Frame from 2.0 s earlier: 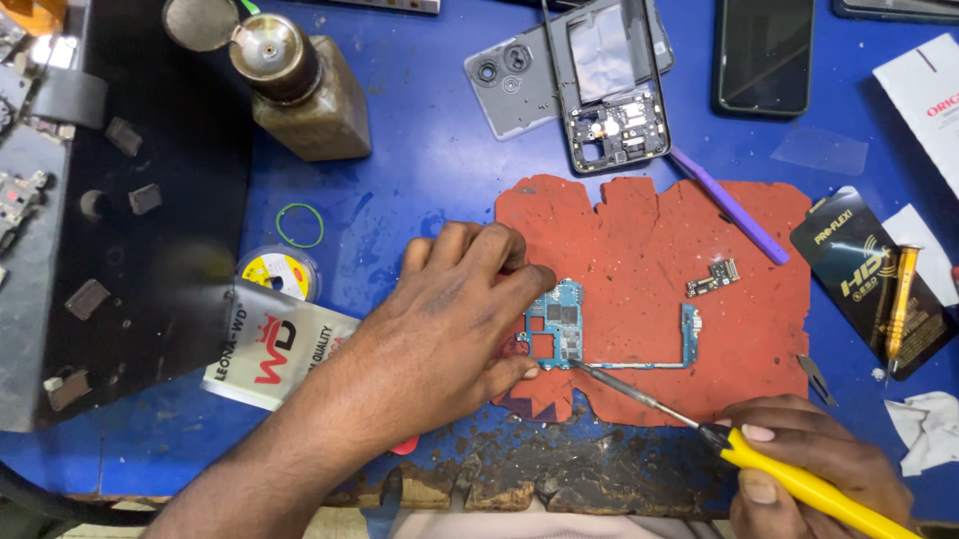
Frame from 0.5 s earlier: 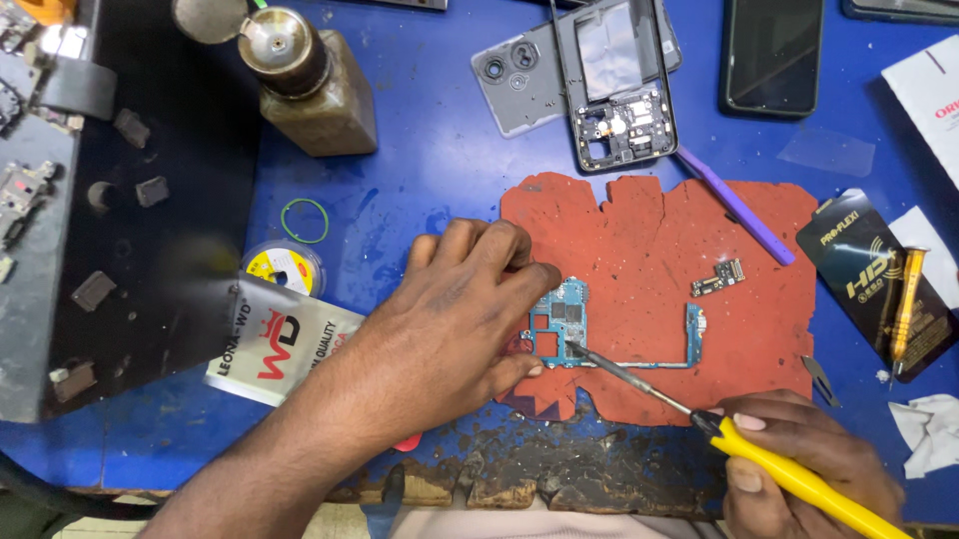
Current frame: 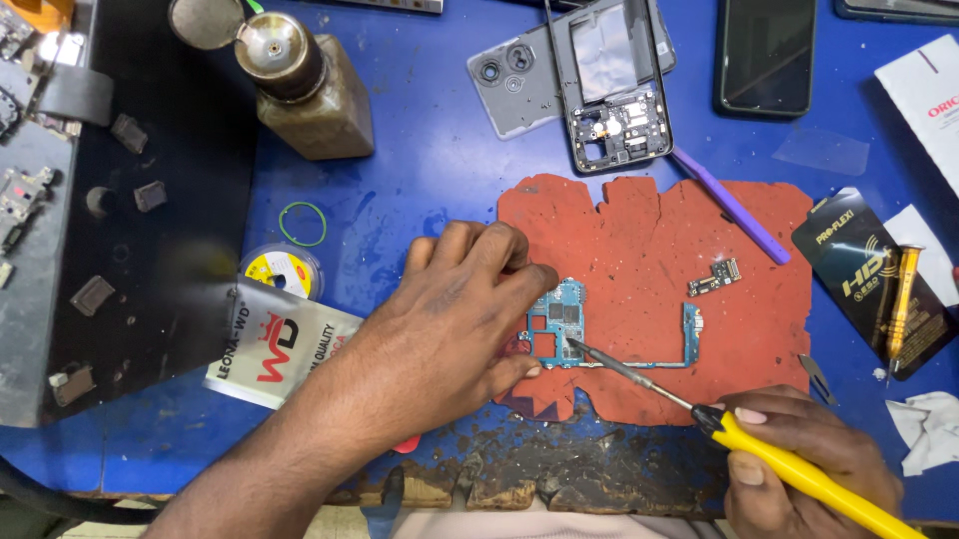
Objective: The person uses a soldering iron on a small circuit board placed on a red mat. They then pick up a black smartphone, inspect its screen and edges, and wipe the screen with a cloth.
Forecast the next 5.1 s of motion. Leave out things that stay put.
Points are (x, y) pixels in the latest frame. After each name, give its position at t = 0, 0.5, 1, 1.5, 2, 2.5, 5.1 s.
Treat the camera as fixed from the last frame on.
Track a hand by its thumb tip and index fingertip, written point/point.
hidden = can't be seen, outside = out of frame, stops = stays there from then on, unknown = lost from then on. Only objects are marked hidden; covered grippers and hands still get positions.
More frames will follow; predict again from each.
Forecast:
yellow-handled soldering iron: (734, 434) (737, 435) (741, 429) (736, 428) (744, 432) outside outside
left hand: (527, 380)/(550, 283) (525, 379)/(548, 283) (527, 380)/(550, 283) (525, 378)/(549, 281) (527, 380)/(546, 283) (529, 363)/(537, 267) unknown
right hand: (745, 442)/(764, 412) (750, 443)/(770, 416) (748, 437)/(773, 409) (750, 435)/(778, 411) (753, 441)/(777, 410) outside (772, 263)/(796, 263)

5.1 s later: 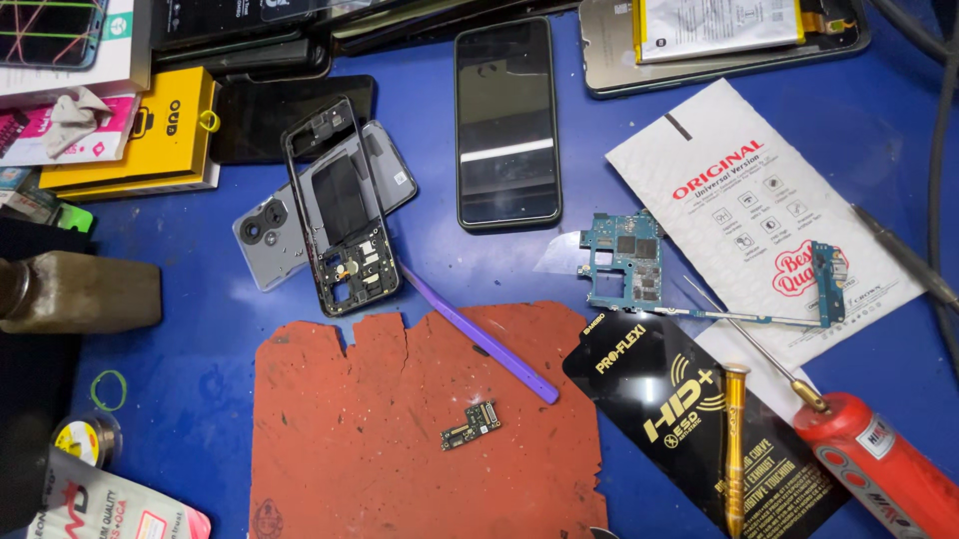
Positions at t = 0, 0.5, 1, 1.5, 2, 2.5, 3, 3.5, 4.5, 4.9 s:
black smartphone: hidden hidden hidden hidden outside (319, 491) (305, 491) (270, 485) (298, 513) outside
gold screwdriver: (734, 449) (734, 449) (734, 449) (734, 449) (734, 449) (756, 450) (736, 493) stops
small clear plastic sheet: (562, 255) (562, 255) (562, 255) hidden hidden hidden hidden (687, 470) outside outside
black HD+ card: (697, 427) (697, 427) (697, 427) (697, 427) (697, 427) (697, 427) (686, 401) (552, 499) stops
right hand: (816, 323)/(854, 319) (823, 324)/(871, 319) (913, 390)/(950, 385) outside outside/(507, 532) (812, 424)/(854, 376) (840, 399)/(881, 359) (811, 430)/(824, 379) (559, 515)/(594, 463) (571, 476)/(583, 445)

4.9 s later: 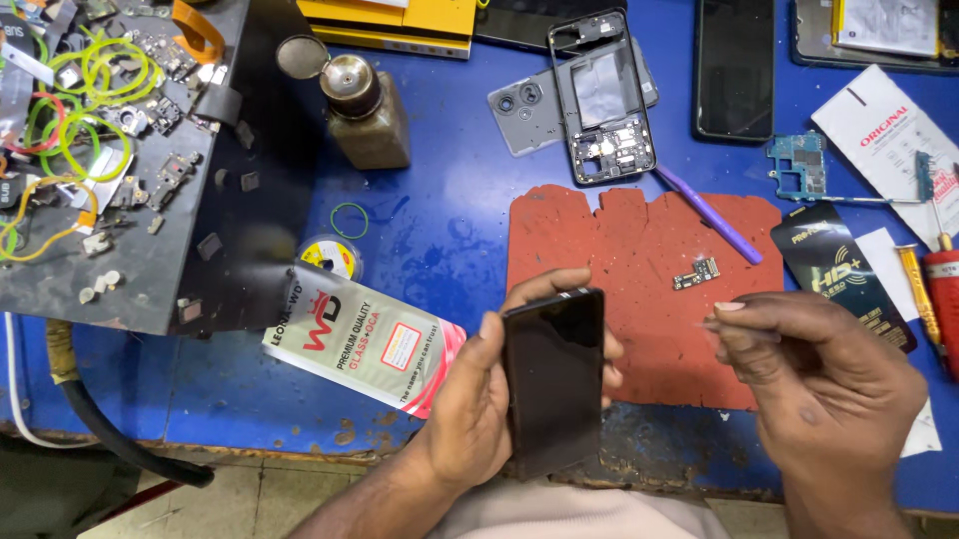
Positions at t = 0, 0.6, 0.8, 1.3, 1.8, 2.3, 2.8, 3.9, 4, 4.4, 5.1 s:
black smartphone: (554, 383) (564, 430) (567, 432) (566, 433) (563, 433) (577, 443) (577, 443) (587, 356) (586, 355) (579, 362) (561, 361)
small clear plastic sheet: (710, 323) (649, 366) (630, 367) (626, 368) (668, 352) (635, 425) (636, 431) (633, 314) (634, 314) (618, 325) (641, 358)
left hand: (486, 310)/(582, 279) (569, 359)/(627, 359) (570, 361)/(635, 361) (569, 362)/(637, 362) (563, 346)/(636, 356) (604, 332)/(657, 374) (620, 336)/(654, 378) (503, 245)/(579, 277) (502, 250)/(572, 267) (510, 262)/(577, 270) (460, 254)/(544, 265)
right hand: (727, 329)/(741, 307) (675, 360)/(684, 338) (659, 362)/(669, 340) (652, 363)/(661, 341) (694, 348)/(702, 327) (645, 442)/(642, 416) (649, 448)/(634, 407) (636, 344)/(611, 309) (631, 344)/(604, 297) (623, 355)/(599, 296) (663, 381)/(650, 328)

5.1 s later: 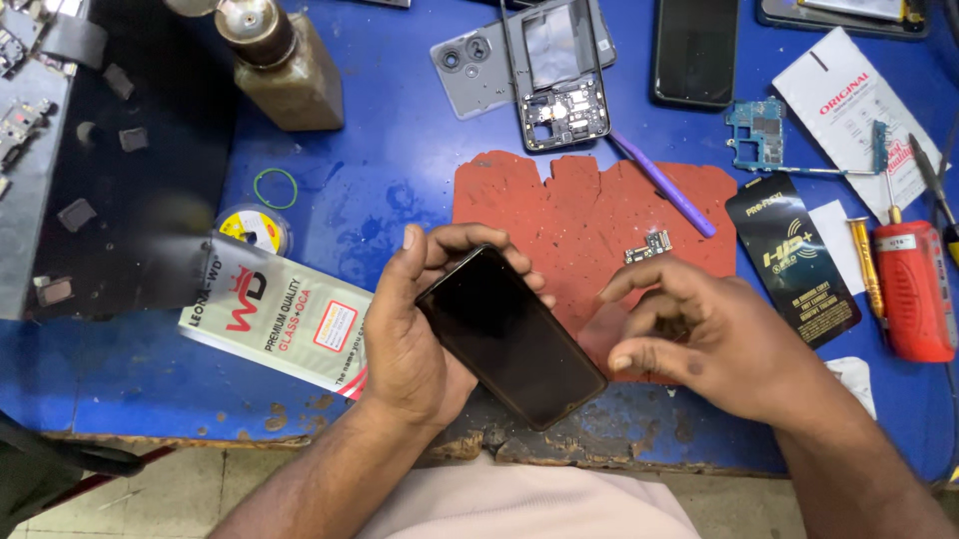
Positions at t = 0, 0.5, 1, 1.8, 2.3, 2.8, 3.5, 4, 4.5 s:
black smartphone: (511, 338) (508, 343) (495, 340) (493, 341) (490, 345) (497, 361) (507, 348) (502, 344) (493, 328)
small clear plastic sheet: (602, 332) (629, 324) (589, 340) (582, 337) (573, 334) (575, 341) (578, 350) (581, 358) (593, 363)
left hand: (403, 226)/(495, 239) (391, 232)/(482, 243) (344, 274)/(469, 282) (345, 282)/(469, 287) (353, 290)/(471, 294) (366, 308)/(486, 318) (403, 255)/(504, 264) (391, 246)/(491, 258) (357, 230)/(457, 230)
right hand: (618, 356)/(607, 303) (646, 344)/(636, 285) (598, 347)/(616, 328) (589, 353)/(609, 329) (591, 383)/(588, 311) (584, 409)/(563, 325) (593, 375)/(565, 310) (594, 380)/(568, 314) (601, 382)/(582, 309)

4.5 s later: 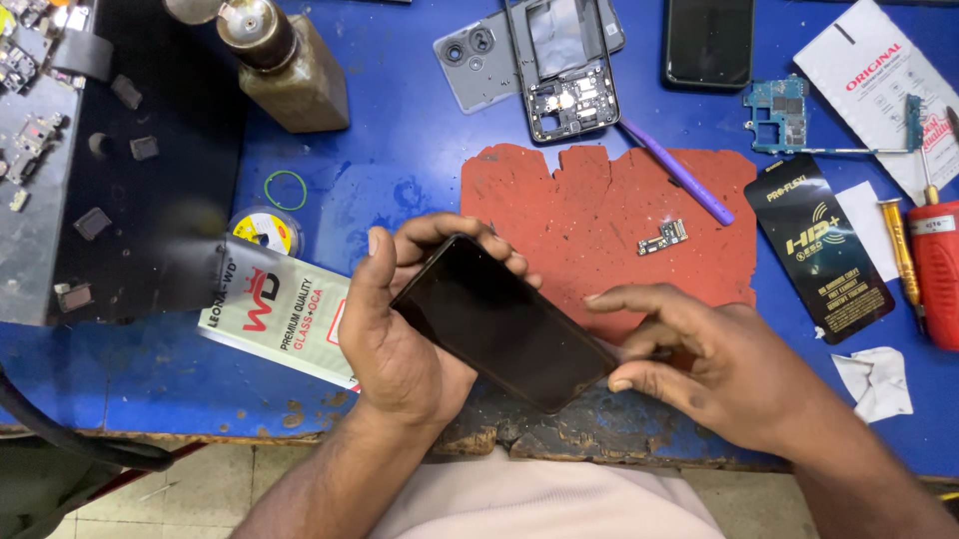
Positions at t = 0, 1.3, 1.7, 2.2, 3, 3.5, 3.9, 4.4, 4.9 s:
black smartphone: (505, 323) (521, 306) (520, 307) (521, 307) (516, 302) stops
small clear plastic sheet: (610, 356) (630, 394) (631, 396) (636, 395) (639, 390) (635, 392) stops
left hand: (367, 229)/(466, 225) (384, 235)/(493, 183) (385, 238)/(495, 189) (386, 237)/(495, 193) (378, 238)/(487, 190) (377, 242)/(487, 193) (374, 245)/(481, 206) stops
right hand: (618, 377)/(598, 302) (641, 399)/(639, 417) (643, 407)/(642, 424) (644, 411)/(649, 433) (658, 391)/(647, 400) (647, 393)/(639, 404) (656, 406)/(646, 413) (646, 410)/(636, 413) (647, 412)/(638, 414)

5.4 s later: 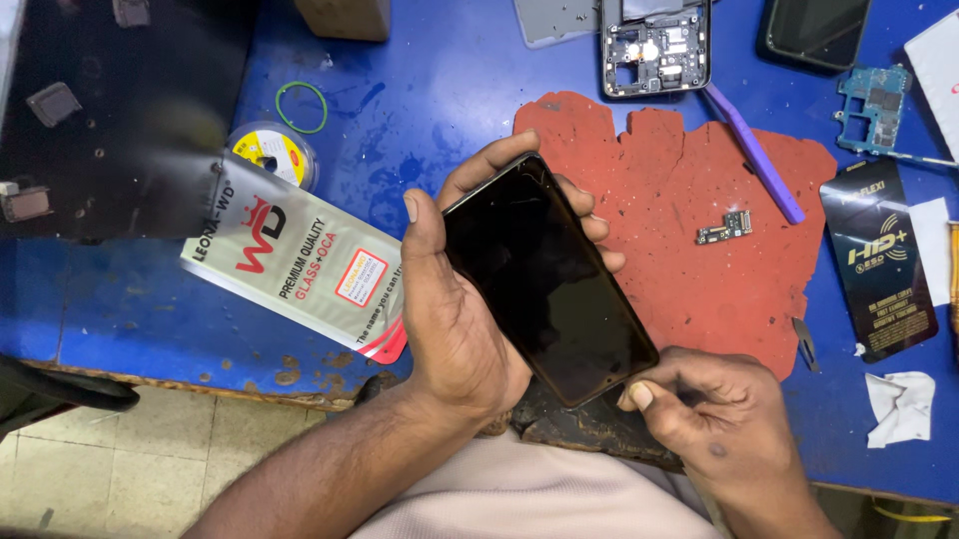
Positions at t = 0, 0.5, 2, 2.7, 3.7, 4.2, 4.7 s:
black smartphone: (548, 280) (539, 273) (513, 278) (524, 289) (513, 278) (495, 264) (472, 263)
small clear plastic sheet: (632, 385) (625, 378) (732, 279) stops
left hand: (398, 195)/(524, 165) (387, 197)/(512, 150) (316, 272)/(453, 186) (324, 289)/(465, 207) (314, 249)/(455, 180) (296, 213)/(426, 145) (279, 210)/(406, 142)
right hand: (645, 399)/(633, 400) (644, 384)/(626, 390) (636, 362)/(631, 350) (633, 360)/(623, 356) (659, 362)/(650, 364) (707, 330)/(714, 323) (701, 298)/(765, 236)

